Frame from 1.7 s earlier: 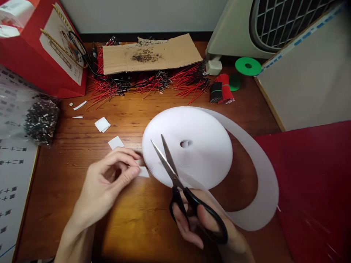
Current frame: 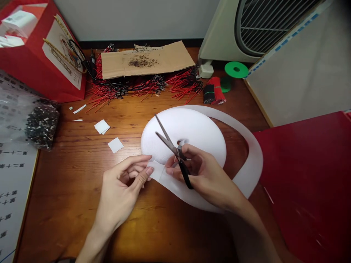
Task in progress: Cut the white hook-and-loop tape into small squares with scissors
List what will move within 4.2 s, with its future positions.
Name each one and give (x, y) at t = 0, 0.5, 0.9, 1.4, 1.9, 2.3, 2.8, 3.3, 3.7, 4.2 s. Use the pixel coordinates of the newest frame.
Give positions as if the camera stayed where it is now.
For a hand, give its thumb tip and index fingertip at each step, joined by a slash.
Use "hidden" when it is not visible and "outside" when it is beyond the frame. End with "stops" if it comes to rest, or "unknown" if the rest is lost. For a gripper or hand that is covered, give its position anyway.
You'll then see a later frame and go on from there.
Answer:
black-handled scissors: (179, 157) (183, 156) (181, 155) (216, 208) (188, 200) (167, 193) stops
white template square: (156, 171) (159, 173) (159, 172) (148, 158) (149, 156) (152, 159) stops
left hand: (155, 167)/(155, 161) (158, 169)/(159, 164) (157, 168)/(161, 160) (151, 155)/(149, 155) (151, 154)/(146, 153) (153, 156)/(150, 156) stops
right hand: (160, 174)/(178, 165) (163, 173)/(178, 163) (162, 175)/(175, 165) (214, 228)/(193, 235) unknown

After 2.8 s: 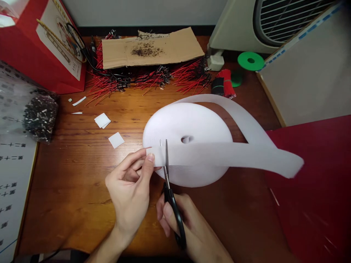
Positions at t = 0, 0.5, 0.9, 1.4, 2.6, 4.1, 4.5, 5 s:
black-handled scissors: (168, 189) (168, 190) (167, 191) (167, 189) (167, 189) (165, 185) (166, 183) (165, 181)
white template square: (154, 156) (154, 156) (154, 157) (154, 157) (153, 159) (152, 162) (154, 164) (153, 165)
left hand: (154, 152)/(150, 151) (154, 152)/(151, 151) (155, 152)/(151, 151) (155, 154)/(153, 153) (167, 155)/(162, 166) (165, 159)/(163, 166) (165, 161)/(165, 169) (163, 163)/(162, 169)
right hand: (160, 201)/(159, 220) (158, 199)/(168, 225) (155, 201)/(164, 225) (157, 199)/(166, 225) (160, 203)/(159, 218) (155, 197)/(163, 222) (154, 194)/(162, 217) (153, 193)/(161, 217)

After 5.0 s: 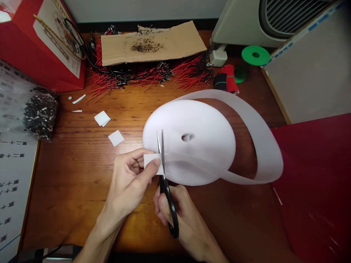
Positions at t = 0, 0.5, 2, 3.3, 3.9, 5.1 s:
black-handled scissors: (164, 180) (160, 181) (160, 180) (163, 183) (166, 188) (217, 175)
white template square: (152, 164) (148, 166) (148, 168) (114, 138) (118, 143) (146, 164)
white tape square: (116, 137) (116, 137) (116, 137) (122, 134) (114, 124) (114, 124)
white tape square: hidden hidden hidden (114, 138) hidden (95, 127)
left hand: (162, 161)/(162, 168) (159, 163)/(154, 168) (158, 165)/(156, 172) (121, 138)/(116, 134) (116, 142)/(120, 140) (148, 158)/(151, 155)
right hand: (152, 192)/(161, 215) (147, 195)/(158, 213) (154, 203)/(156, 213) (167, 209)/(162, 219) (186, 224)/(169, 231) (174, 174)/(185, 183)

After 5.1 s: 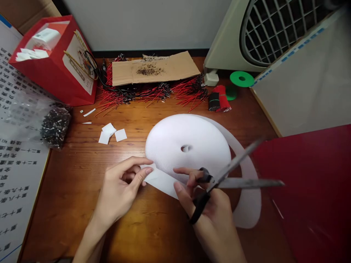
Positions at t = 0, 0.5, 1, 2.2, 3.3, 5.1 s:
black-handled scissors: (214, 183) (183, 151) (191, 147) (179, 154) (178, 153) hidden
white template square: (149, 172) (157, 172) (160, 170) (170, 181) (171, 180) (152, 158)
left hand: (151, 167)/(153, 164) (161, 166)/(165, 164) (157, 162)/(166, 163) (174, 190)/(182, 174) (179, 192)/(180, 170) (158, 154)/(160, 166)
right hand: (175, 182)/(185, 191) (179, 167)/(181, 164) (180, 162)/(188, 165) (170, 176)/(178, 169) (172, 178)/(178, 165) unknown

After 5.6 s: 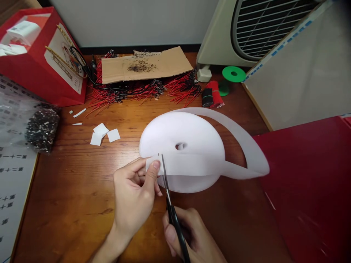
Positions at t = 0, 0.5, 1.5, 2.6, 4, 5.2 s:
black-handled scissors: hidden (166, 197) (167, 196) (168, 198) (165, 191) (163, 190)
white template square: (154, 165) (153, 164) (153, 166) (154, 167) (155, 174) (122, 156)
left hand: (160, 160)/(162, 175) (160, 160)/(164, 172) (157, 161)/(160, 176) (159, 163)/(160, 180) (161, 169)/(161, 185) (128, 157)/(128, 161)

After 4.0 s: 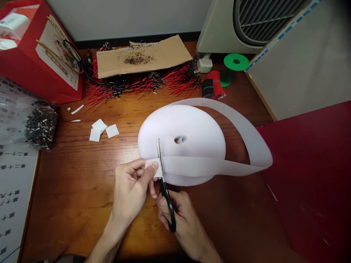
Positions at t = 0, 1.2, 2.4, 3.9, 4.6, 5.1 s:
black-handled scissors: (163, 184) (161, 183) (208, 179) (174, 210) (168, 200) (168, 200)
white template square: (153, 168) (120, 151) (162, 172) (155, 171) (152, 167) (152, 168)
white tape square: hidden (123, 151) (106, 133) stops
left hand: (158, 163)/(159, 178) (125, 152)/(125, 155) (162, 166)/(167, 166) (153, 166)/(155, 163) (151, 164)/(153, 159) (151, 165)/(154, 159)
right hand: (153, 195)/(160, 216) (153, 201)/(160, 212) (219, 207)/(193, 216) (169, 223)/(176, 245) (162, 216)/(164, 234) (162, 215)/(160, 229)

